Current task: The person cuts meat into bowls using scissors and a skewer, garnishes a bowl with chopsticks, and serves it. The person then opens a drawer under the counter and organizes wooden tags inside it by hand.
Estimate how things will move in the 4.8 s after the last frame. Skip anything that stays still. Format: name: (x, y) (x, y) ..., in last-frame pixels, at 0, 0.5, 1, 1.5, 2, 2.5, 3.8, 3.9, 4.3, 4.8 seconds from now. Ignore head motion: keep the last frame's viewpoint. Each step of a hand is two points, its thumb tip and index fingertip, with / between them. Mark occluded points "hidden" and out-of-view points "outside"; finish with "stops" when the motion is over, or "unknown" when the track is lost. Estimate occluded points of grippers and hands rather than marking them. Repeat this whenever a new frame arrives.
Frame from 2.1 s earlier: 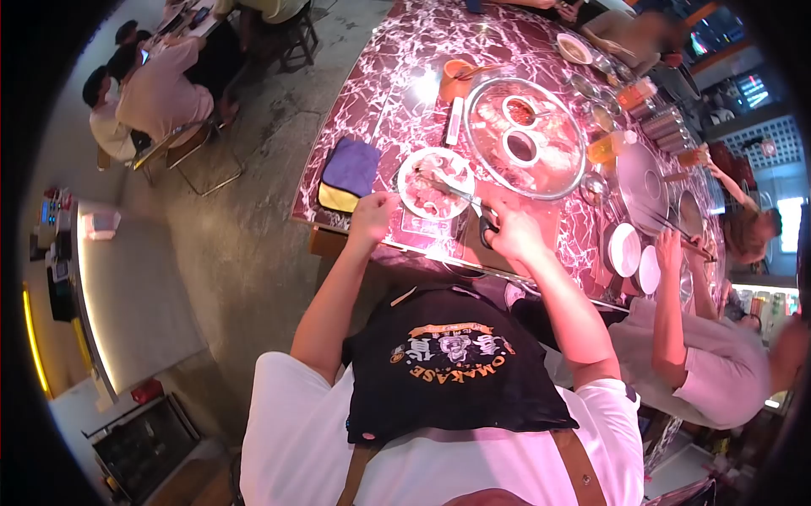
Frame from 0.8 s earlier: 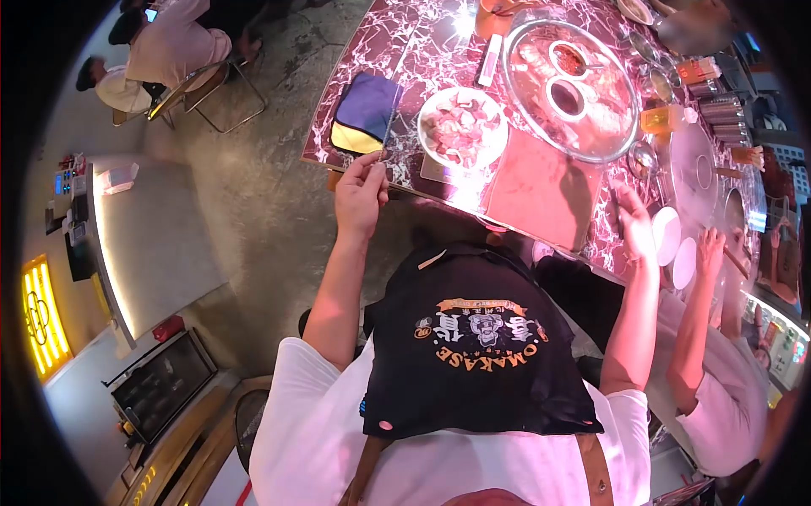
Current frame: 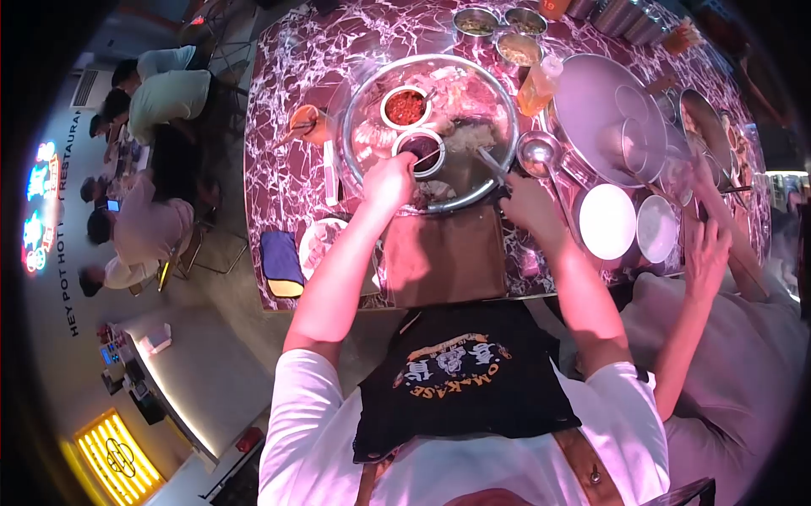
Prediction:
black-handled kitchen scissors: (497, 170) (505, 176) (452, 107) (461, 105) (460, 102) (475, 114) (473, 104) (472, 104) (476, 109) (479, 104)
thin metal pronged skewer: (426, 156) (428, 96) (424, 116) (419, 137) (416, 143) (404, 142) (421, 101) (419, 99) (426, 88) (413, 85)
left hand: (410, 165)/(412, 161) (422, 127)/(427, 125) (429, 143)/(433, 145) (412, 141)/(416, 139) (406, 154)/(408, 152) (396, 157)/(397, 154) (425, 118)/(428, 114) (423, 115)/(426, 110) (409, 91)/(412, 92) (397, 92)/(403, 90)
right hand: (507, 199)/(510, 180) (520, 204)/(524, 183) (470, 124)/(472, 110) (481, 121)/(479, 109) (483, 116)/(480, 106) (491, 134)/(487, 122) (491, 134)/(491, 108) (489, 133)/(489, 108) (493, 136)/(495, 113) (492, 126)/(493, 105)

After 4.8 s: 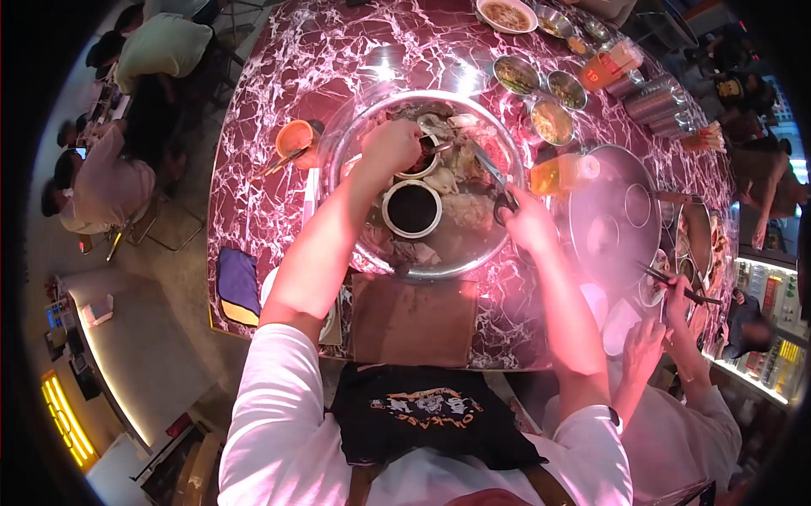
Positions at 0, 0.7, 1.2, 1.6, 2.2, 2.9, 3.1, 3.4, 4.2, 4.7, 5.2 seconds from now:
black-handled kitchen scissors: (498, 181) (498, 184) (489, 189) (517, 279) (325, 340) (312, 336) (326, 342) (325, 336) (308, 347) (364, 328) (537, 249)
thin metal pronged skewer: (432, 137) (439, 146) (385, 201) (334, 259) (277, 334) (270, 342) (269, 333) (276, 330) (259, 333) (234, 338) (416, 285)
left hand: (412, 141)/(419, 138) (419, 150)/(422, 143) (418, 152)/(420, 143) (381, 217)/(384, 201) (270, 350)/(272, 336) (269, 356)/(270, 343) (268, 351)/(269, 337) (272, 345)/(275, 333) (255, 348)/(258, 336) (230, 363)/(234, 355) (400, 294)/(401, 288)
right hand: (504, 211)/(512, 186) (504, 218)/(513, 190) (495, 205)/(497, 186) (512, 307)/(521, 283) (365, 368)/(346, 345) (353, 364)/(331, 342) (365, 374)/(350, 347) (354, 364)/(339, 340) (356, 372)/(325, 353) (393, 361)/(382, 333) (541, 275)/(550, 250)

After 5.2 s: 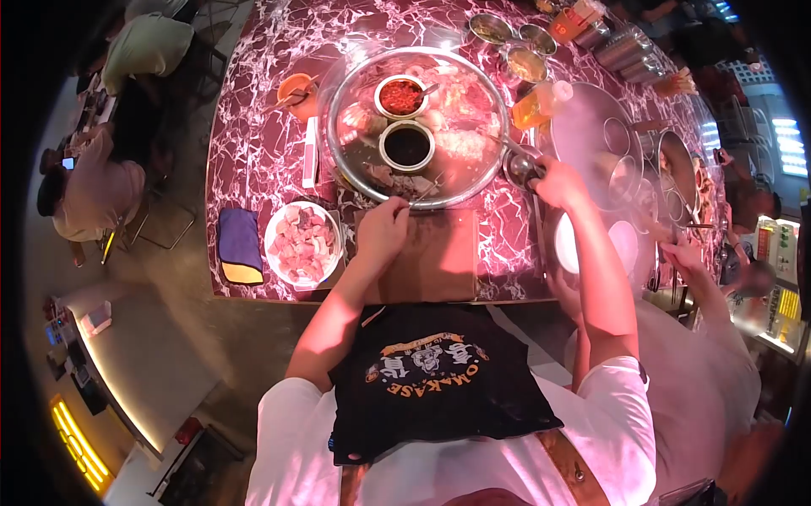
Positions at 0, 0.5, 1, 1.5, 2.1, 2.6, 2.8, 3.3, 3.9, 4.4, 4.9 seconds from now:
black-handled kitchen scissors: (527, 161) (493, 184) (495, 200) (497, 196) (477, 194) (484, 192) (487, 199) (479, 207) (472, 193) (482, 203) (486, 200)
thin metal pronged skewer: (419, 200) (407, 194) (431, 203) (421, 180) (432, 168) (430, 165) (429, 164) (446, 181) (447, 175) (445, 177) (431, 171)
left hand: (405, 208)/(405, 206) (392, 202)/(392, 203) (418, 209)/(421, 206) (409, 184)/(408, 184) (419, 178)/(426, 182) (411, 186)/(409, 186) (424, 178)/(423, 180) (437, 187)/(437, 188) (437, 189)/(437, 188) (433, 190)/(438, 190) (415, 182)/(424, 179)
right hand: (535, 182)/(539, 163) (520, 201)/(514, 190) (518, 230)/(508, 201) (519, 227)/(511, 199) (484, 229)/(494, 206) (493, 228)/(499, 205) (491, 232)/(502, 209) (470, 228)/(486, 207) (469, 226)/(483, 204) (481, 240)/(496, 213) (498, 251)/(510, 218)

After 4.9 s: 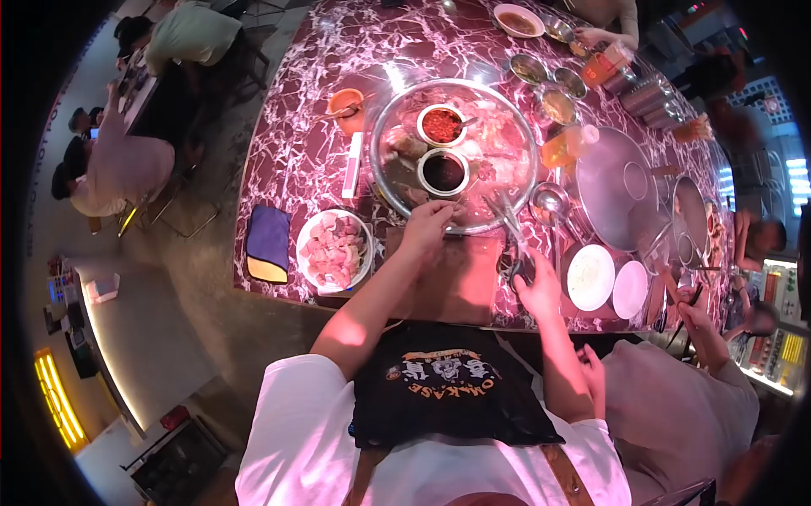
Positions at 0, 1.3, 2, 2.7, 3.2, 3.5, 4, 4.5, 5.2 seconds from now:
black-handled kitchen scissors: (513, 230) (378, 279) (393, 243) (386, 244) (382, 212) (377, 209) (372, 227) (377, 227) (411, 250)
thin metal pronged skewer: (466, 197) (320, 299) (289, 292) (309, 285) (291, 296) (294, 307) (312, 302) (300, 302) (295, 316)
left hand: (451, 206)/(459, 205) (310, 323)/(313, 314) (282, 316)/(284, 309) (299, 305)/(303, 297) (283, 322)/(285, 314) (289, 333)/(292, 325) (303, 320)/(306, 314) (296, 325)/(298, 318) (292, 338)/(293, 331)
right hand: (519, 278)/(533, 249) (379, 319)/(372, 296) (412, 296)/(393, 268) (403, 282)/(380, 256) (395, 243)/(375, 219) (385, 227)/(376, 214) (378, 260)/(360, 238) (394, 256)/(369, 243) (414, 287)/(393, 266)

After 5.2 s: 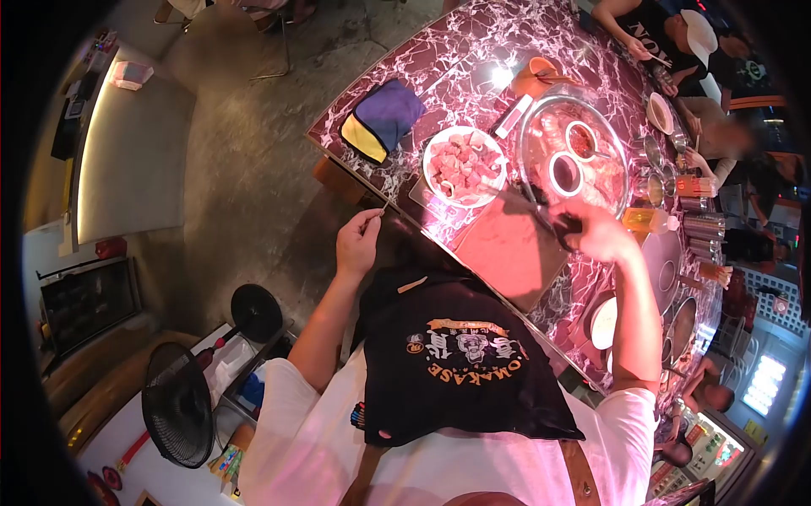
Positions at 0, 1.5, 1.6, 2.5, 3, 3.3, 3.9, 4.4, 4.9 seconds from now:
black-handled kitchen scissors: (542, 213) (540, 246) (542, 249) (550, 258) (545, 257) (545, 257) (548, 250) (572, 260) (592, 250)
thin metal pronged skewer: (393, 197) (523, 227) (523, 228) (515, 230) (515, 230) (515, 230) (515, 230) (533, 211) (546, 212)
left hand: (377, 217)/(380, 212) (507, 248)/(515, 230) (503, 256)/(512, 237) (501, 272)/(514, 269) (419, 216)/(420, 213) (313, 188)/(320, 184) (475, 244)/(476, 237) (512, 225)/(508, 222) (518, 224)/(524, 215)
right hand: (568, 239)/(554, 213) (533, 283)/(548, 264) (535, 285)/(552, 266) (546, 289)/(548, 298) (558, 300)/(554, 302) (582, 281)/(578, 286) (534, 278)/(549, 271) (568, 288)/(578, 274) (593, 282)/(602, 262)

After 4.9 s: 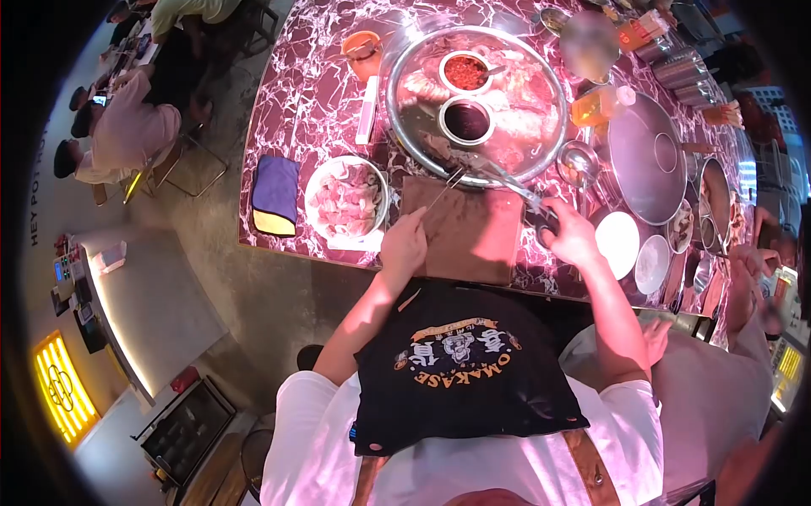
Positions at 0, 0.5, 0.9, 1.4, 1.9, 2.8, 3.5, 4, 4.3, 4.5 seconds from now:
black-handled kitchen scissors: (527, 196) (525, 189) (523, 191) (524, 190) (520, 185) (512, 179) (512, 174) (508, 172) (498, 176) (497, 177)
thin metal pronged skewer: (442, 192) (451, 184) (459, 180) (455, 181) (455, 184) (463, 181) (454, 179) (450, 168) (451, 158) (435, 154)
left hand: (420, 224)/(423, 209) (431, 215)/(434, 204) (439, 205)/(441, 195) (437, 204)/(441, 195) (436, 207)/(439, 198) (450, 203)/(455, 195) (445, 200)/(451, 192) (439, 196)/(445, 186) (438, 193)/(443, 183) (427, 188)/(432, 177)
right hand: (546, 233)/(549, 202) (540, 225)/(539, 197) (540, 226)/(543, 194) (541, 226)/(545, 192) (536, 218)/(537, 184) (535, 212)/(530, 181) (533, 202)/(523, 174) (530, 202)/(520, 176) (519, 206)/(515, 177) (519, 207)/(513, 180)

